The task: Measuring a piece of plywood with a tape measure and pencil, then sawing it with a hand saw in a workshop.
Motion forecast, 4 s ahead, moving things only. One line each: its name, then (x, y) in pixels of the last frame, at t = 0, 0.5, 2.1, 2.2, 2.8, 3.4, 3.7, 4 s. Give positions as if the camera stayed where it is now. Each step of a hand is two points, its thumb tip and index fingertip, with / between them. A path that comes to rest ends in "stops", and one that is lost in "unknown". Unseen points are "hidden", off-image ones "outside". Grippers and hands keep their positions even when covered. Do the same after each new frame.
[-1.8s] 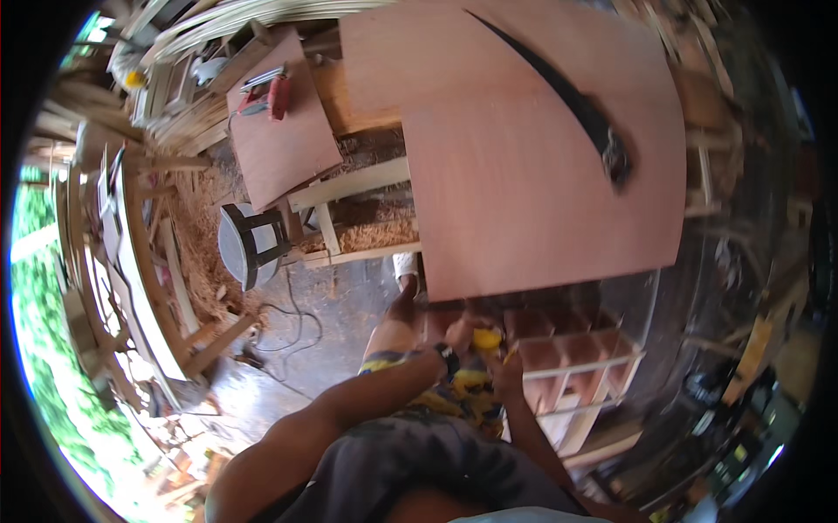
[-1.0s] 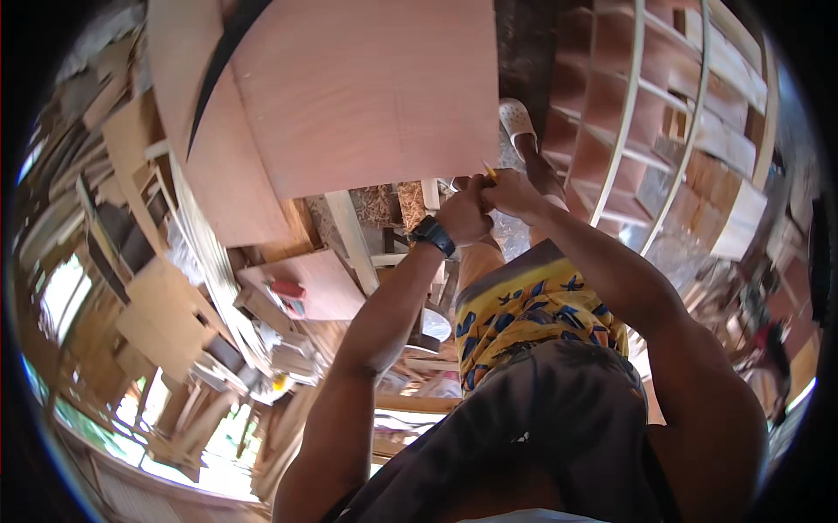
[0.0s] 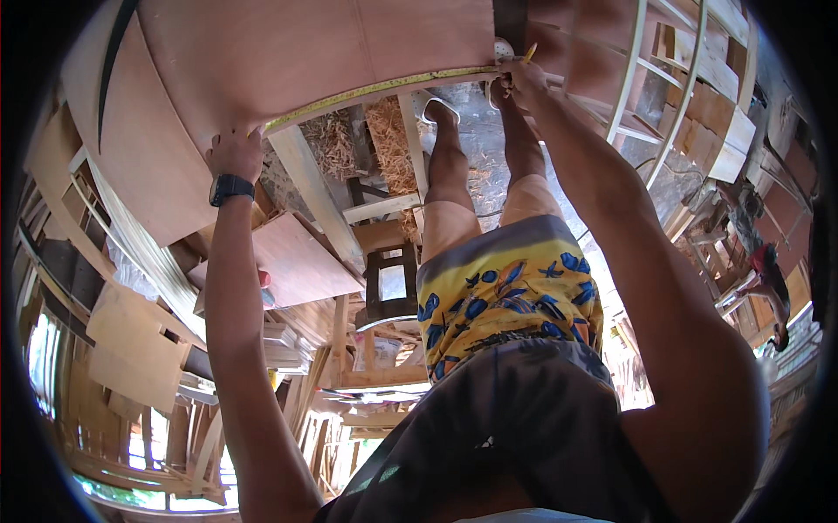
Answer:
yellow pencil: (529, 55) (504, 60) (378, 78) (377, 78) (377, 79) (378, 79) (375, 80) (371, 84)
right hand: (498, 64)/(500, 66) (500, 61)/(498, 46) (342, 88)/(341, 89) stops

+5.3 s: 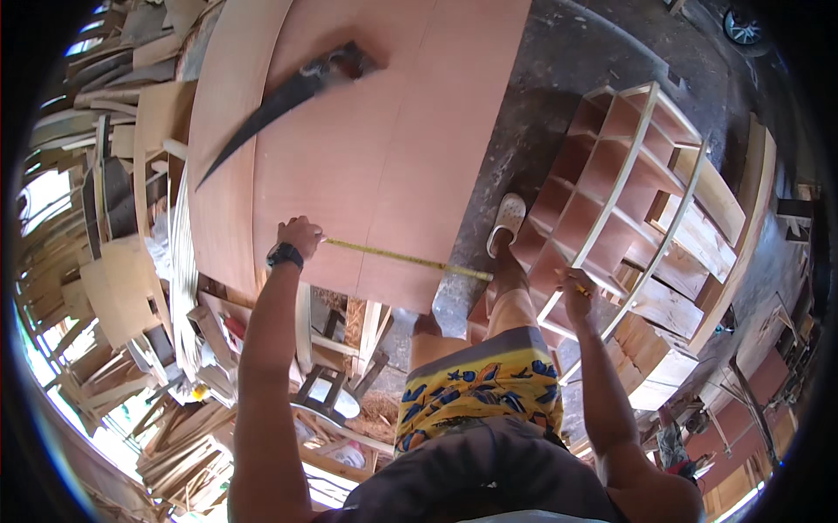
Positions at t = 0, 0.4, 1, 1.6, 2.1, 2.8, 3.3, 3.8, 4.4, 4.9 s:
yellow tape measure: (314, 237) (338, 97) outside outside outside outside outside outside outside outside
yellow pencil: (580, 289) (632, 251) (627, 128) (592, 69) outside outside outside outside outside outside
left hand: (319, 236)/(316, 237) (343, 92)/(338, 95) outside outside outside outside outside outside outside outside
right hand: (563, 274)/(559, 272) (617, 235)/(613, 232) (608, 113)/(604, 116) (571, 59)/(568, 64) outside outside outside outside outside outside

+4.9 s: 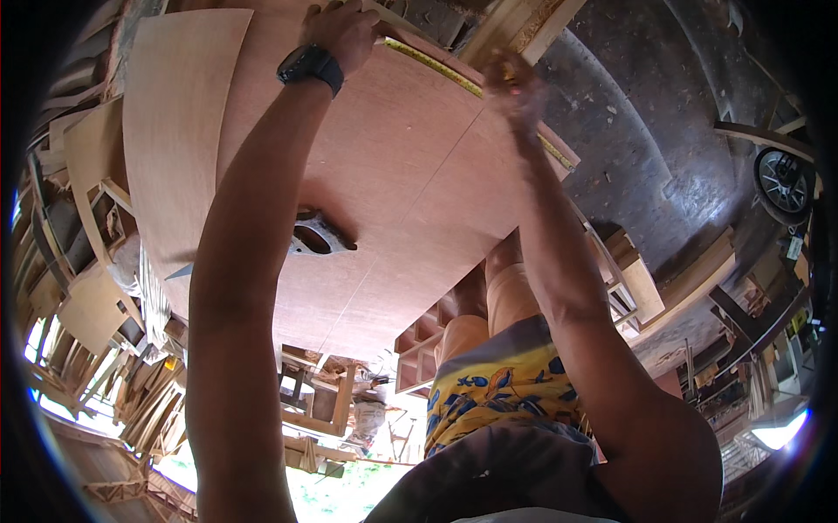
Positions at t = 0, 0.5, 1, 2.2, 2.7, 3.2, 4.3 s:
yellow tape measure: (375, 38) (424, 110) (440, 115) outside stops
yellow pencil: (512, 86) (535, 130) (436, 118) (364, 70) outside outside (443, 10)
hand saw: (301, 235) (301, 235) (301, 235) (206, 127) outside outside outside
narrow plywood panel: (174, 131) (174, 131) (174, 131) (174, 131) (199, 162) (236, 175) (350, 296)
left hand: (357, 40)/(353, 26) (417, 111)/(400, 97) (387, 127)/(413, 118) (240, 153)/(250, 142) (216, 247)/(234, 231) (270, 268)/(272, 256) (303, 325)/(292, 341)
right hand: (476, 64)/(475, 56) (514, 121)/(508, 93) (403, 120)/(411, 96) (313, 78)/(339, 79) outside outside (427, 44)/outside

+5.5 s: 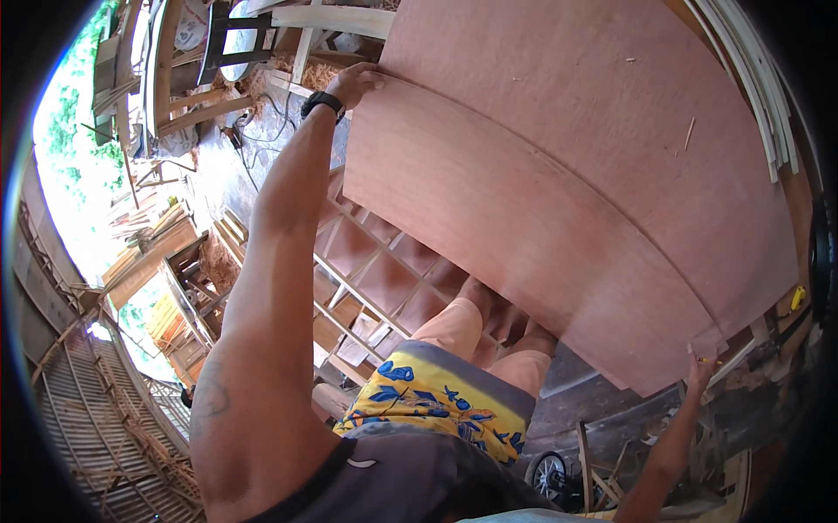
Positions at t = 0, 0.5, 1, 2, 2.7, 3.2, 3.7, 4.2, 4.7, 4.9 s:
narrow plywood panel: (524, 229) (523, 229) (541, 257) (545, 261) (532, 255) (534, 259) (513, 247) (533, 229) (517, 220) (496, 205)
left hand: (377, 84)/(377, 67) (381, 90)/(384, 69) (326, 75)/(328, 62) (349, 67)/(352, 53) (342, 59)/(347, 43) (351, 66)/(353, 51) (357, 104)/(375, 96) (390, 95)/(407, 85) (375, 83)/(378, 69) (333, 75)/(345, 52)
right hand: (693, 347)/(714, 344) (700, 344)/(728, 336) (688, 336)/(711, 331) (689, 351)/(715, 344) (685, 352)/(705, 346) (693, 356)/(709, 352) (696, 361)/(708, 351) (708, 368)/(718, 358) (700, 353)/(713, 346) (690, 334)/(703, 328)

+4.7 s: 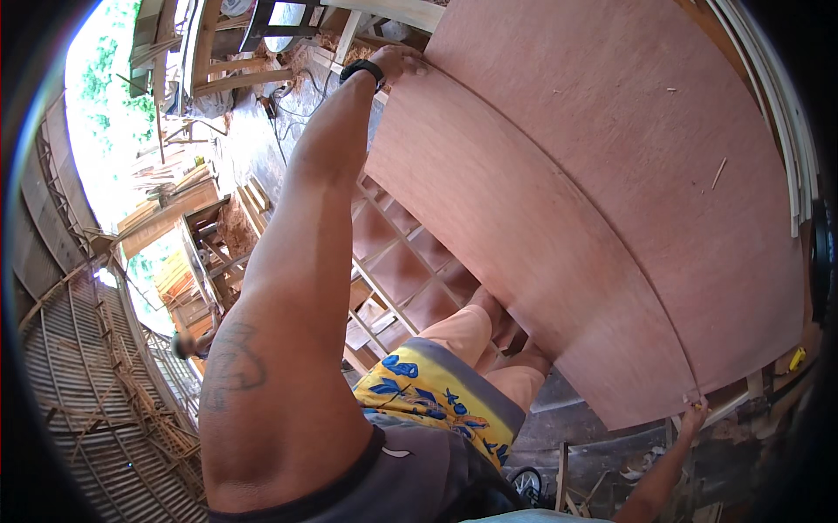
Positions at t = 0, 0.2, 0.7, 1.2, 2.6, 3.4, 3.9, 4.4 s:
yellow pencil: hidden hidden hidden hidden (436, 53) (514, 116) (672, 312) (704, 374)
narrow plywood panel: (534, 233) (516, 214) (544, 242) (547, 242) (549, 224) stops
left hand: (417, 78)/(421, 64) (376, 64)/(391, 44) (440, 83)/(439, 69) (433, 75)/(411, 46) (577, 224)/(559, 182) (586, 223)/(548, 176) (571, 212)/(523, 148) (541, 187)/(495, 127)
right hand: (687, 397)/(701, 393) (681, 377)/(695, 373) (692, 409)/(706, 404) (690, 401)/(704, 394) (426, 54)/(439, 56) (513, 116)/(520, 117) (669, 316)/(669, 310) (701, 366)/(703, 358)

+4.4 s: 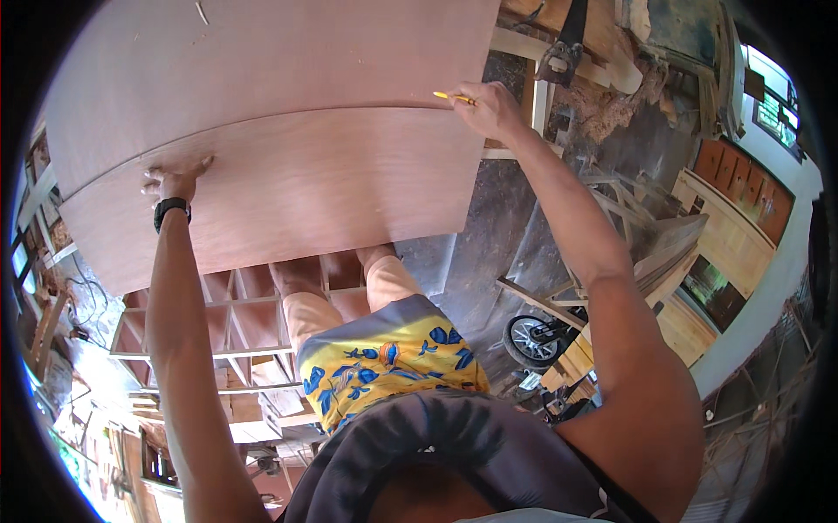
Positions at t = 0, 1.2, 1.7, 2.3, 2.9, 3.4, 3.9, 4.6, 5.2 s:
yellow pencil: (454, 97) (451, 107) (169, 134) (70, 188) (504, 117) (507, 104) (502, 159) (491, 246) hidden
narrow plywood panel: (295, 183) (295, 183) (295, 183) (295, 183) (295, 183) (276, 162) (252, 164) outside outside
left hand: (191, 169)/(134, 176) (210, 157)/(148, 170) (223, 153)/(164, 167) (231, 147)/(185, 153) (220, 153)/(156, 165) (244, 245)/(262, 249) (202, 302)/(208, 270) unknown
right hand: (439, 97)/(435, 91) (445, 108)/(448, 106) (168, 137)/(176, 133) (69, 192)/(75, 185) (495, 111)/(501, 108) (482, 107)/(493, 104) (525, 85)/(511, 91) (453, 233)/(473, 229) (363, 280)/(381, 266)

